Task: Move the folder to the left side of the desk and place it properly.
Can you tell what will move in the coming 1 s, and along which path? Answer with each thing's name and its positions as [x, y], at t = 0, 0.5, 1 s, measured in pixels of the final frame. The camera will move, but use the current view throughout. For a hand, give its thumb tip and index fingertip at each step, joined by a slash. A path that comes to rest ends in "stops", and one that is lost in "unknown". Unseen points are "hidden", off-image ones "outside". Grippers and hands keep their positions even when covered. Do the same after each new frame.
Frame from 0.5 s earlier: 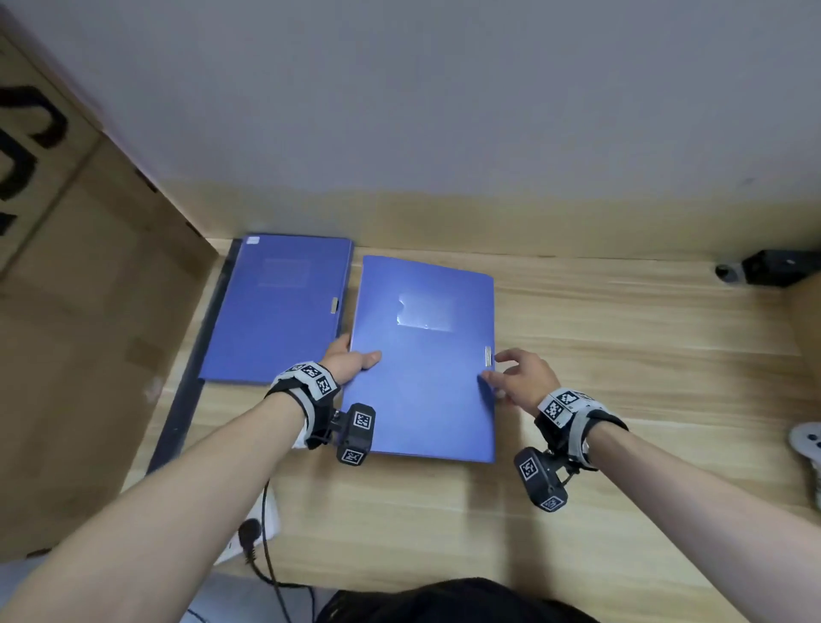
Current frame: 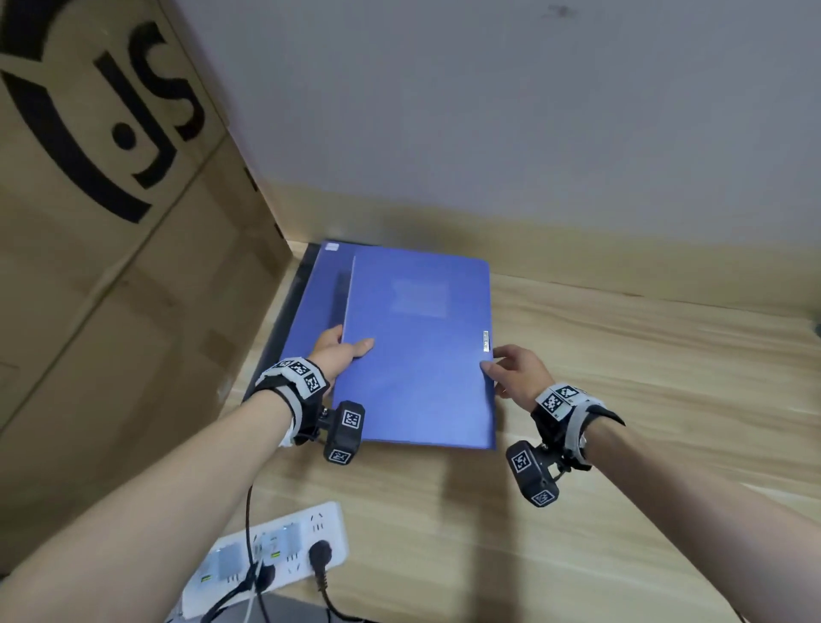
blue plastic folder: [418, 344] [360, 312] [361, 313]
left hand: [372, 343]/[367, 336] [317, 304]/[312, 293] [324, 306]/[315, 294]
right hand: [483, 365]/[490, 359] [402, 342]/[406, 328] [400, 345]/[402, 333]

